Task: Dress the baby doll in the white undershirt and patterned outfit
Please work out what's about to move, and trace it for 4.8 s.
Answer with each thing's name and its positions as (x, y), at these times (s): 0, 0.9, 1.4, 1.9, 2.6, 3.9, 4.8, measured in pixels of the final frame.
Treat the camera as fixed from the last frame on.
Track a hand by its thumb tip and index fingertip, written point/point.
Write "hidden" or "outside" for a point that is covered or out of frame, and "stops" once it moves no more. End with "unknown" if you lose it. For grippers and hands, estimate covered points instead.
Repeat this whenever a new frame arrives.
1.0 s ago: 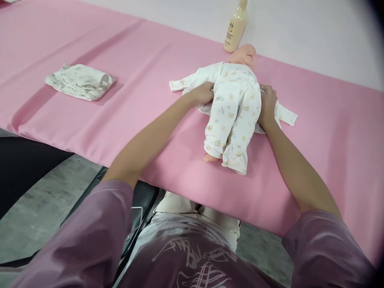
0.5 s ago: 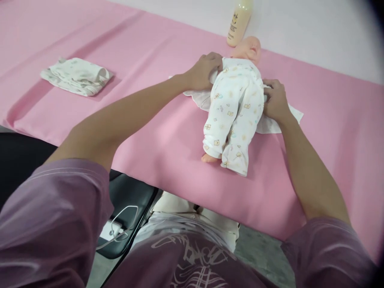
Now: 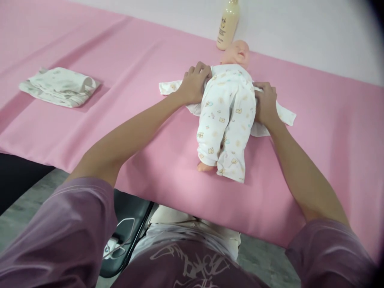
white patterned baby pants: (228, 116) (229, 118) (229, 118) (229, 118) (234, 117) (234, 121) (235, 137)
white patterned long-sleeved baby shirt: (195, 106) (201, 86) (200, 90) (202, 89) (202, 89) (201, 90) (199, 100)
baby doll: (238, 54) (238, 54) (238, 54) (238, 54) (238, 56) (237, 59) (241, 64)
left hand: (220, 92)/(214, 78) (211, 111)/(209, 113) unknown
right hand: (243, 99)/(245, 96) (242, 131)/(241, 131) (244, 130)/(245, 133) (242, 131)/(241, 131) (228, 134)/(238, 123) (245, 131)/(251, 133) (213, 188)/(224, 170)

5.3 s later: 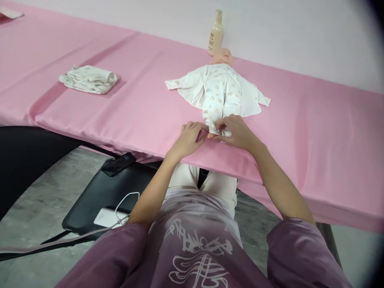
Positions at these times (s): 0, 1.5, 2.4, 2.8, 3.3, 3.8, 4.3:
left hand: (202, 136)/(207, 133) (199, 134)/(200, 128) (218, 145)/(218, 133) (225, 139)/(224, 137) (219, 138)/(223, 136) (220, 139)/(223, 137) (218, 141)/(222, 138)
right hand: (212, 137)/(218, 132) (220, 137)/(220, 135) (228, 141)/(235, 135) (235, 149)/(243, 142) (240, 143)/(243, 142) (241, 144)/(245, 143) (236, 146)/(245, 146)

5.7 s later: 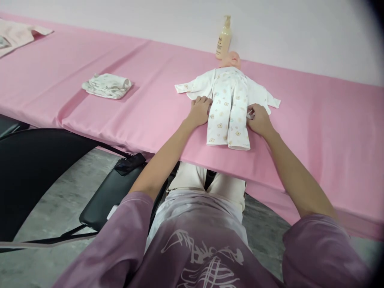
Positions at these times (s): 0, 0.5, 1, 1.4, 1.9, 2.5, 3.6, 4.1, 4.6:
left hand: (210, 111)/(212, 107) (219, 111)/(216, 110) (219, 113)/(216, 110) (217, 111)/(216, 109) (217, 109)/(216, 110) (220, 111)/(216, 110) (214, 129)/(213, 131) (213, 133)/(208, 137) (208, 138)/(205, 141)
right hand: (245, 118)/(246, 112) (244, 119)/(247, 117) (246, 116)/(247, 115) (247, 113)/(247, 115) (246, 112)/(247, 116) (246, 112)/(247, 116) (226, 144)/(226, 141) (228, 140)/(226, 143) (243, 150)/(250, 144)

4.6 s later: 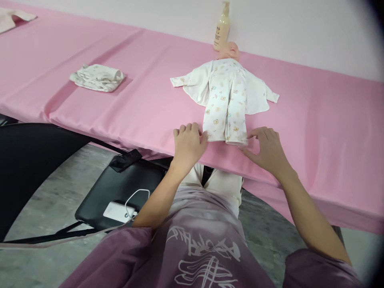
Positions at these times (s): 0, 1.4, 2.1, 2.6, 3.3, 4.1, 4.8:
white patterned long-sleeved baby shirt: (202, 80) (202, 80) (202, 80) (202, 80) (203, 79) (203, 77) (216, 73)
left hand: (204, 134)/(201, 137) (203, 141)/(204, 129) (204, 141)/(203, 134) (204, 143)/(205, 136) (195, 97)/(190, 96) (190, 78)/(187, 80) (209, 100)/(209, 91)
right hand: (240, 146)/(247, 139) (218, 143)/(222, 135) (227, 137)/(223, 138) (228, 141)/(224, 139) (264, 103)/(271, 109) (255, 110)/(262, 111) (221, 70)/(226, 66)

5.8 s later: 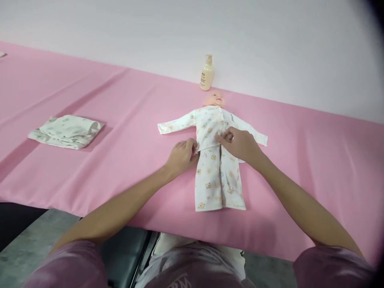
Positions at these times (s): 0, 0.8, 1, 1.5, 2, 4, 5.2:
white patterned long-sleeved baby shirt: (211, 127) (214, 130) (215, 130) (222, 134) (225, 127) (215, 129) (218, 130)
left hand: (194, 154)/(194, 150) (193, 159)/(192, 157) (201, 148)/(198, 148) (225, 125)/(223, 122) unknown
right hand: (214, 135)/(227, 141) (235, 148)/(242, 154) (251, 150)/(260, 150) (246, 133)/(248, 134) (218, 149)/(213, 140) (263, 140)/(263, 134) (237, 160)/(244, 163)

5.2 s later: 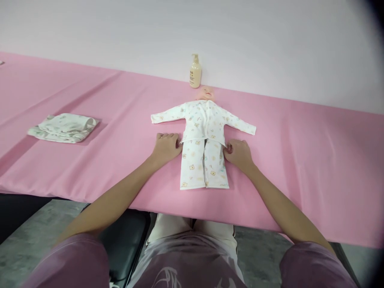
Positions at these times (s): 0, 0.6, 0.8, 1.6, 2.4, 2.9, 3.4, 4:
left hand: (180, 145)/(177, 146) (180, 144)/(181, 143) (178, 146)/(176, 147) (207, 123)/(208, 121) (207, 120)/(206, 123) (206, 119)/(204, 125) (209, 121)/(205, 125) (207, 121)/(203, 122)
right hand: (225, 149)/(231, 150) (208, 139)/(211, 137) (208, 137)/(211, 139) (212, 123)/(214, 123) (211, 122)/(212, 121) (204, 122)/(209, 121) stops

